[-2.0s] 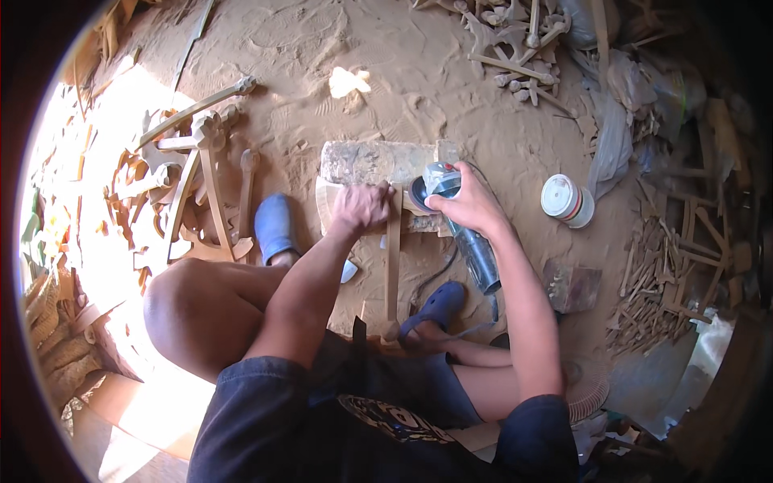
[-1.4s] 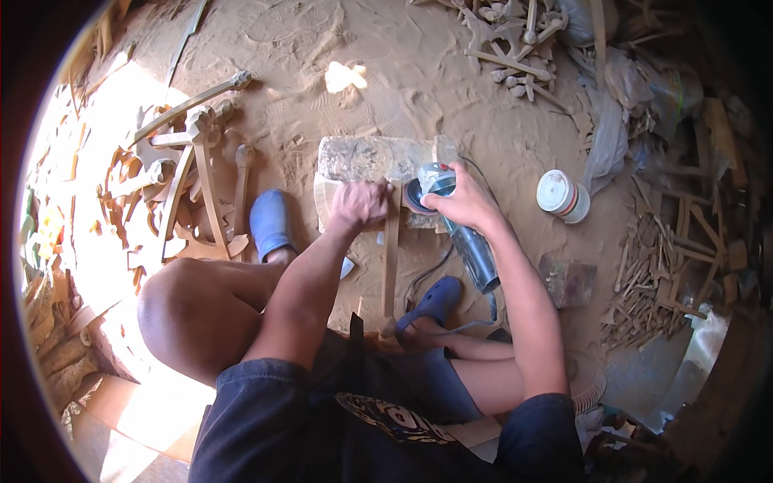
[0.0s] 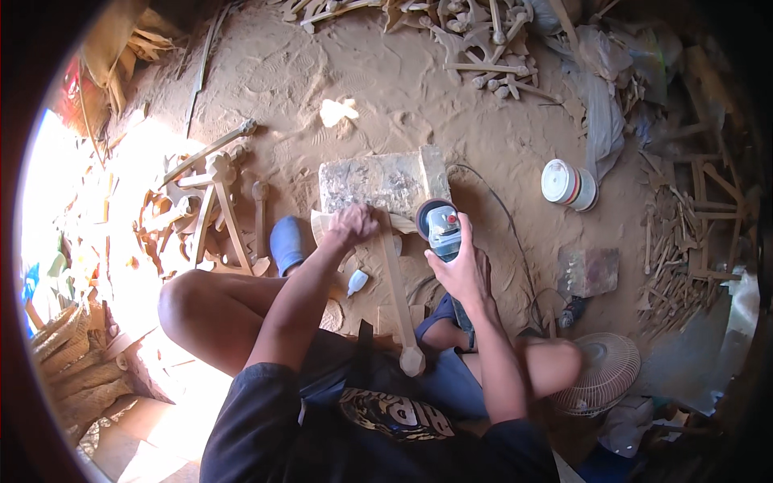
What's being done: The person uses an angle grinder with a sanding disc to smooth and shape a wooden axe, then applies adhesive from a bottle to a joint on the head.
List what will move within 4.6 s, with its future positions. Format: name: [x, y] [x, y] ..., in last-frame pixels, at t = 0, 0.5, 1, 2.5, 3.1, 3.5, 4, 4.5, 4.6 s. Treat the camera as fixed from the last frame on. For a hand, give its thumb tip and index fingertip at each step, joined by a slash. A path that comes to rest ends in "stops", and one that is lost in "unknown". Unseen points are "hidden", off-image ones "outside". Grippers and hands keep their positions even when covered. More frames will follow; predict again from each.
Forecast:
angle grinder with sanding disc: [451, 254] [427, 260] [424, 264] [464, 267] [503, 259] [542, 253] [527, 253] [506, 258] [493, 260]
wooden axe with knobbed handle: [393, 268] [396, 273] [396, 273] [394, 267] [400, 262] [402, 229] [383, 212] [406, 201] [410, 203]
left hand: [376, 217]/[367, 218] [380, 221]/[375, 221] [380, 218]/[371, 223] [379, 214]/[371, 223] [395, 227]/[382, 219] [400, 268]/[395, 253] [373, 207]/[377, 181] [415, 218]/[411, 185] [417, 209]/[412, 184]
right hand: [432, 254]/[464, 212] [410, 261]/[435, 216] [406, 263]/[433, 222] [444, 246]/[470, 222] [492, 239]/[528, 216] [543, 229]/[578, 213] [514, 235]/[556, 214] [493, 244]/[532, 222] [476, 257]/[514, 229]

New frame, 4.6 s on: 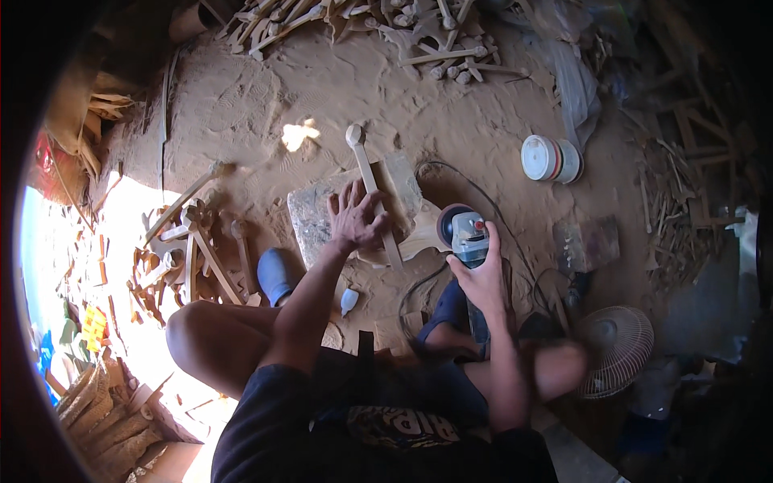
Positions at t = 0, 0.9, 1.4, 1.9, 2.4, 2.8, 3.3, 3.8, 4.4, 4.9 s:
angle grinder with sanding disc: [472, 260] [410, 274] [407, 268] [443, 241] [426, 252] [411, 259] [406, 244] [440, 229] [421, 246] [406, 259]
wooden axe with knobbed handle: [380, 215] [350, 222] [352, 215] [339, 203] [341, 216] [351, 211] [348, 194] [349, 197] [348, 215] [350, 214]
left hand: [389, 220]/[380, 194] [353, 209]/[325, 175] [359, 204]/[327, 171] [359, 209]/[324, 177] [350, 203]/[327, 176] [355, 199]/[334, 172] [359, 200]/[333, 169] [356, 200]/[336, 172] stops
right hand: [453, 260]/[489, 223] [394, 283]/[415, 238] [396, 280]/[416, 233] [428, 258]/[454, 220] [412, 261]/[442, 222] [395, 269]/[420, 226] [399, 267]/[416, 221] [427, 246]/[456, 209] unknown

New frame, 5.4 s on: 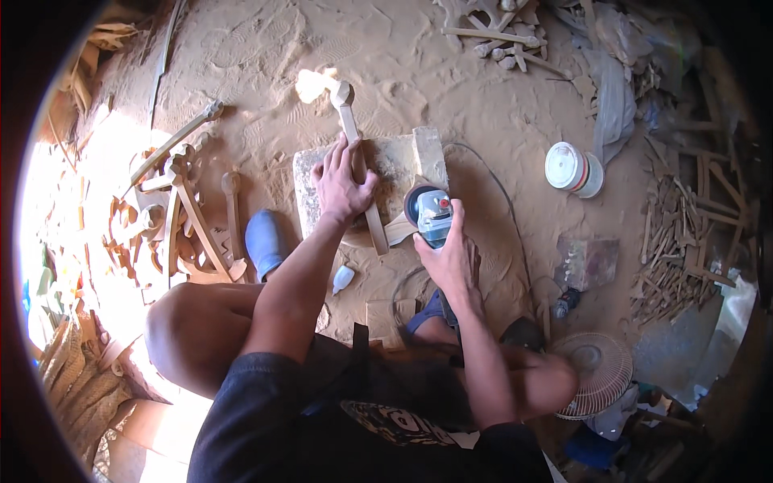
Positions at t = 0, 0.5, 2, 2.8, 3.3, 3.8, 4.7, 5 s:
angle grinder with sanding disc: [437, 239] [448, 228] [521, 295] [447, 153] [465, 139] [466, 139] [487, 131] [481, 123]
wooden axe with knobbed handle: [365, 187] [366, 187] [398, 179] [391, 194] stops
left hand: [372, 176]/[357, 140] [372, 175]/[357, 139] [391, 193]/[389, 172] [398, 200]/[396, 186] stops
right hand: [423, 236]/[460, 201] [430, 222]/[468, 190] [522, 278]/[557, 272] [422, 148]/[444, 106] [443, 127]/[469, 99] [442, 126]/[465, 97] [457, 105]/[485, 86] [446, 101]/[468, 79]

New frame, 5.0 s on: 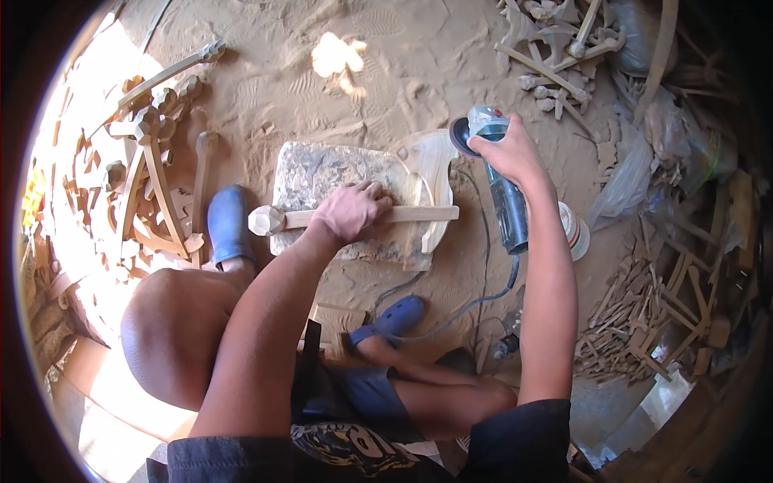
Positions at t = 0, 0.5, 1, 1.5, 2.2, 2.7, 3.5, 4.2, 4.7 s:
angle grinder with sanding disc: [501, 179] [455, 182] [470, 172] [499, 177] [447, 184] [489, 172] [557, 362] [563, 380] [541, 389]
wooden axe with knobbed handle: [380, 215] [383, 215] [384, 216] [385, 216] [385, 215] [384, 214] [396, 200] [376, 168] [414, 208]
left hand: [382, 226]/[383, 204] [380, 214]/[383, 208] [383, 223]/[384, 206] [385, 223]/[384, 206] [384, 221]/[386, 205] [386, 222]/[384, 203] [388, 213]/[388, 191] [361, 129]/[359, 130] [425, 199]/[423, 195]
right hand: [476, 142]/[508, 122] [428, 166]/[455, 122] [440, 153]/[468, 112] [471, 140]/[503, 118] [418, 167]/[442, 121] [464, 144]/[496, 113] [587, 353]/[604, 340] [588, 370]/[600, 365] [573, 390]/[573, 372]

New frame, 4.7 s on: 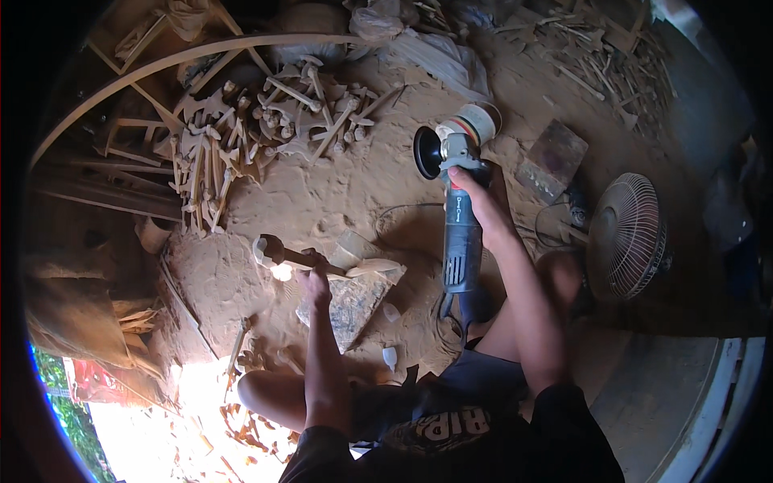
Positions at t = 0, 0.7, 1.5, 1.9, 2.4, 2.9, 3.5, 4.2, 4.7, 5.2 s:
angle grinder with sanding disc: [460, 205] [445, 297] [444, 289] [447, 296] [442, 296] [454, 262] [378, 288] [375, 290] [376, 297] [376, 284]
wooden axe with knobbed handle: [324, 266] [345, 266] [341, 269] [339, 265] [333, 264] [336, 295] [335, 299] [338, 305] stops
left hand: [321, 259]/[316, 259] [338, 250]/[339, 260] [337, 249]/[334, 263] [332, 247]/[328, 259] [326, 243]/[325, 256] [313, 259]/[319, 273] [322, 276]/[334, 287] [320, 277]/[332, 287] [317, 277]/[331, 290] [314, 283]/[327, 286]
right hand: [451, 172]/[464, 164] [425, 274]/[442, 261] [425, 265]/[437, 262] [429, 261]/[434, 270] [429, 265]/[432, 277] [432, 250]/[450, 219] [379, 295]/[351, 266] [381, 300]/[350, 275] [380, 307]/[352, 280] [378, 291]/[347, 261]

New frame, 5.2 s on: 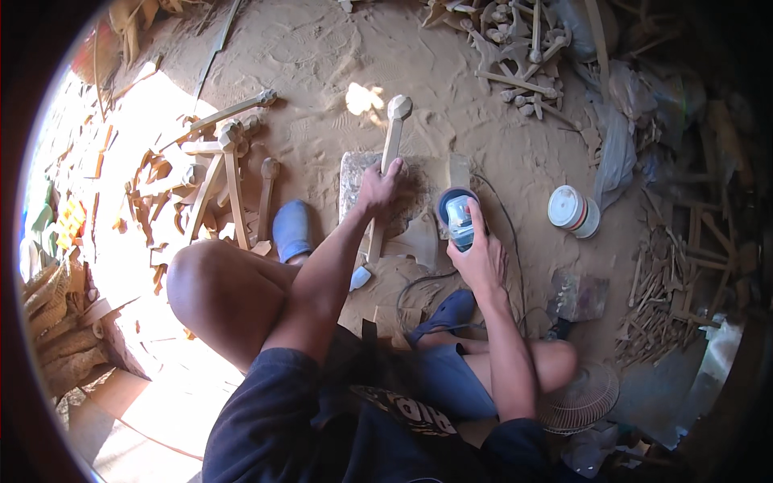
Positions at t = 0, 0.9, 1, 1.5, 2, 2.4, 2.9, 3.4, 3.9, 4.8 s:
angle grinder with sanding disc: [465, 242] [418, 261] [417, 262] [424, 258] [455, 245] [506, 284] [481, 290] [480, 291] [470, 288] [465, 285]
left hand: [400, 159]/[398, 172] [389, 159]/[388, 171] [389, 159]/[388, 172] [389, 159]/[388, 173] [382, 155]/[383, 166] [389, 171]/[387, 178] [393, 183]/[389, 190] stops
right hand: [454, 245]/[472, 198] [410, 269]/[414, 221] [409, 269]/[415, 222] [416, 270]/[420, 221] [444, 254]/[460, 205] [497, 267]/[533, 242] [469, 271]/[499, 247] [471, 268]/[505, 248] [455, 278]/[487, 245] [449, 275]/[481, 240]

